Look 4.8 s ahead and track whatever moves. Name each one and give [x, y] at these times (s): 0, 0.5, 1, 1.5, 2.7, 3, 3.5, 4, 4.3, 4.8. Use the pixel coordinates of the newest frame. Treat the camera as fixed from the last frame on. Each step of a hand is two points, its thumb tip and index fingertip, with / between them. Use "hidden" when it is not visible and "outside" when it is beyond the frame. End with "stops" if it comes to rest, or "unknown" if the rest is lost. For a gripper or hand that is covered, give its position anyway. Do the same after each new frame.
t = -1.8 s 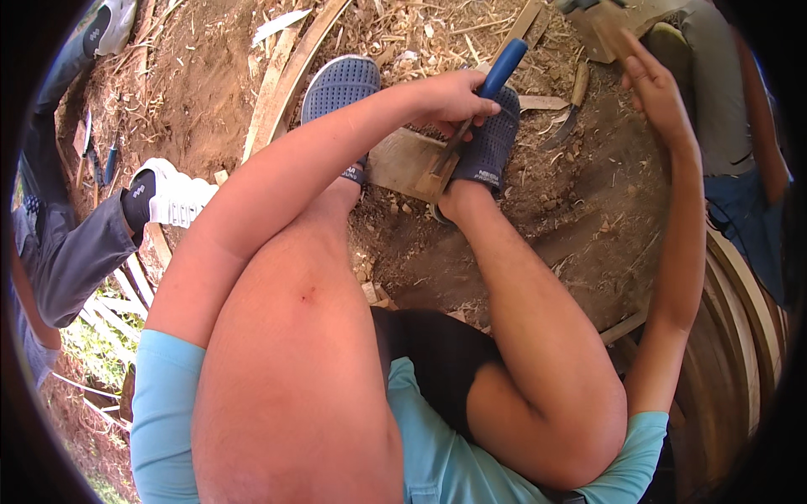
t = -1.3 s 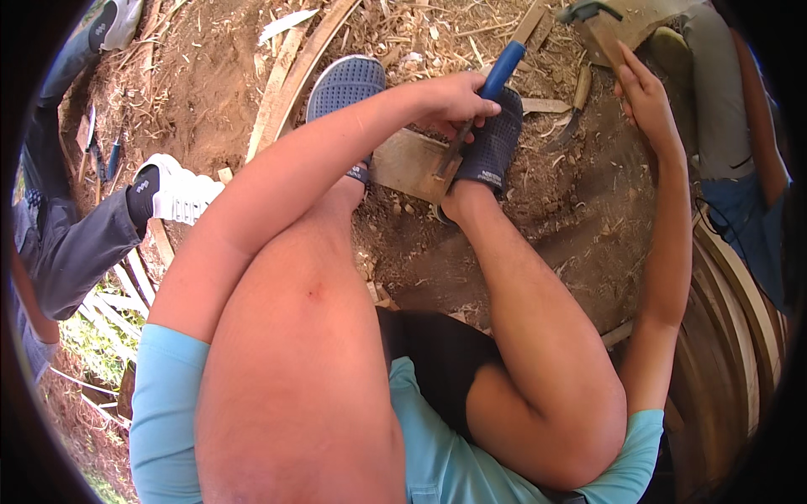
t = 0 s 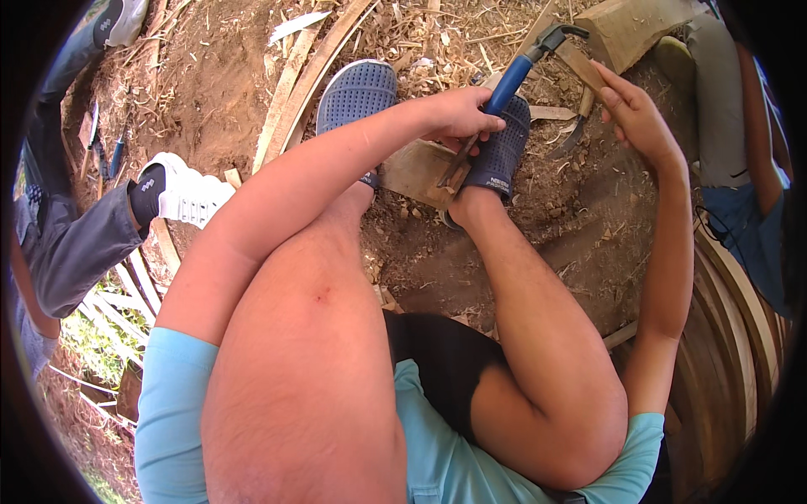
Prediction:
blue-handled chisel: [488, 115] [485, 102] [485, 111] [490, 117] [489, 125] [488, 126] [486, 127] [478, 136] [466, 121] [426, 81]
claw hammer with wooden handle: [601, 84] [617, 93] [622, 73] [614, 73] [612, 81] [615, 75] [596, 81] [581, 90] [619, 100] [563, 145]
left hand: [505, 126]/[495, 121] [507, 108]/[497, 100] [505, 118]/[494, 112] [508, 127]/[500, 120] [506, 133]/[498, 129] [504, 134]/[496, 129] [502, 137]/[495, 134] [494, 143]/[487, 141] [486, 122]/[474, 124] [423, 60]/[437, 69]
right hand: [607, 89]/[596, 62] [618, 92]/[611, 67] [627, 71]/[620, 45] [618, 74]/[607, 46] [617, 85]/[608, 58] [617, 78]/[607, 54] [606, 82]/[596, 58] [599, 96]/[587, 72] [615, 105]/[615, 84] [470, 176]/[491, 170]

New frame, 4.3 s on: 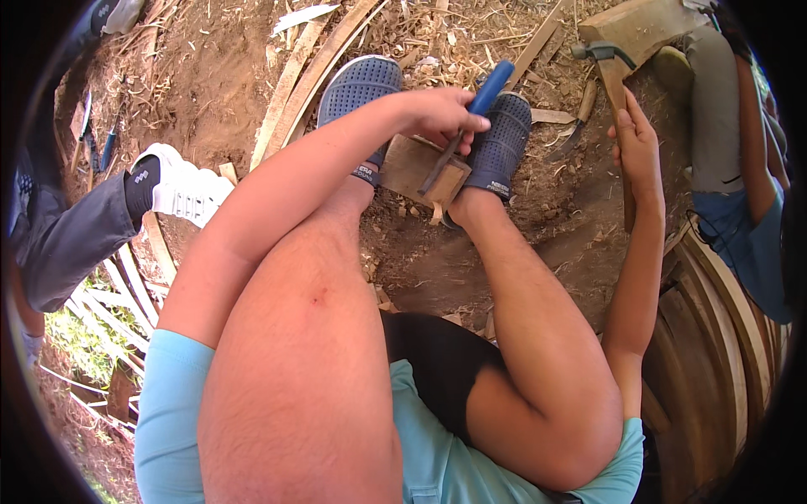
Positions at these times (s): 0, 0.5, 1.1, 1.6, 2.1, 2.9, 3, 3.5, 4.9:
blue-handled chisel: [469, 122] [432, 80] [416, 78] [412, 77] [416, 83] [462, 88] [473, 86] [475, 80] [322, 468]
claw hammer with wooden handle: [619, 107] [565, 149] [565, 149] [565, 149] [565, 149] [543, 147] [545, 146] [542, 146] [551, 471]
left hand: [489, 124]/[476, 125] [430, 59]/[442, 69] [412, 52]/[429, 64] [407, 49]/[426, 61] [412, 53]/[432, 65] [481, 89]/[474, 82] [492, 94]/[483, 85] [500, 86]/[489, 76] [320, 467]/[314, 480]
right hand: [614, 112]/[615, 90] [472, 176]/[492, 171] [439, 211]/[443, 206] [470, 128]/[470, 140] [441, 217]/[446, 210] [538, 145]/[553, 151] [537, 142]/[553, 148] [530, 139]/[554, 139] outside

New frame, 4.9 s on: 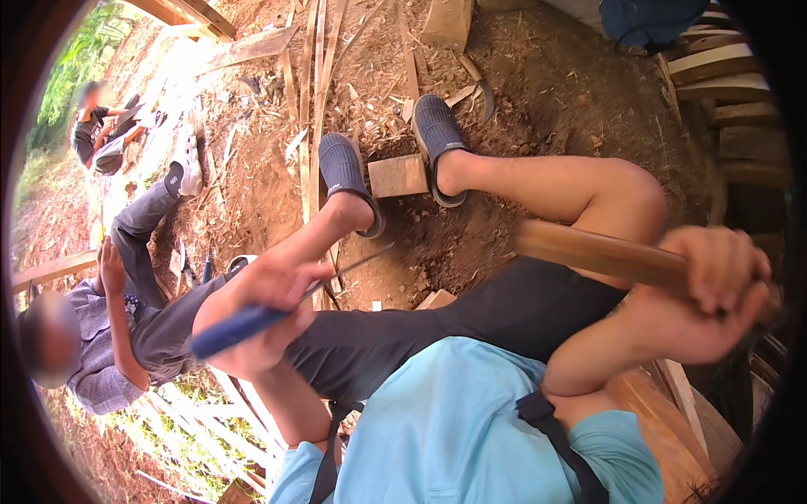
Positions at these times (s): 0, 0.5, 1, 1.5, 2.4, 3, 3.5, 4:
blue-handled chisel: [293, 300] [366, 209] [366, 211] [363, 211] [373, 177] [378, 173] [382, 171] [392, 172]
claw hammer with wooden handle: [656, 268] [554, 204] [533, 198] [513, 197] [498, 201] [432, 179] [461, 150] [410, 200]
left hand: [302, 323]/[283, 314] [377, 215]/[374, 204] [377, 218]/[376, 210] [378, 215]/[371, 206] [387, 189]/[383, 180] [393, 185]/[392, 176] [395, 182]/[395, 175] [400, 182]/[401, 173]
right hand: [758, 274]/[755, 260] [536, 191]/[524, 181] [504, 199]/[494, 191] [481, 205]/[472, 197] [468, 209]/[459, 198] [420, 204]/[422, 142] [416, 195]/[411, 147] [414, 210]/[413, 176]

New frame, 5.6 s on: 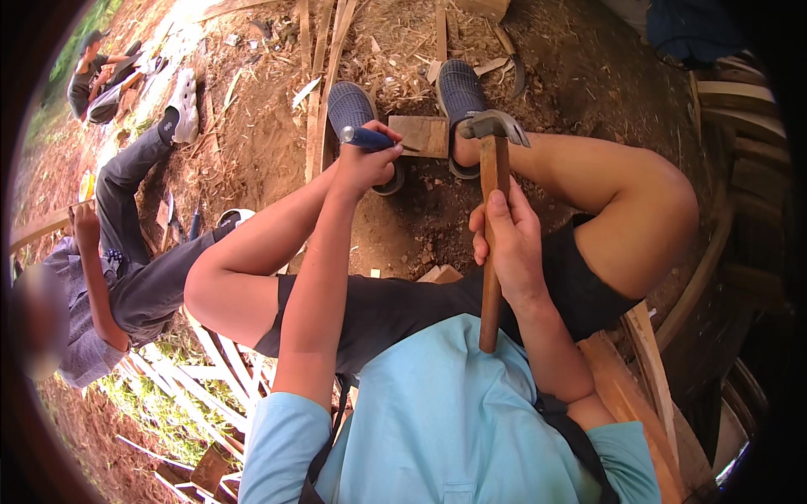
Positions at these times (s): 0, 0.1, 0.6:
blue-handled chisel: [382, 142] [389, 138] [405, 128]
claw hammer with wooden handle: [494, 202] [494, 202] [511, 182]
left hand: [403, 147]/[396, 140] [410, 147]/[403, 138] [423, 142]/[417, 131]
right hand: [496, 189]/[485, 165] [495, 188]/[485, 164] [508, 208]/[503, 132]

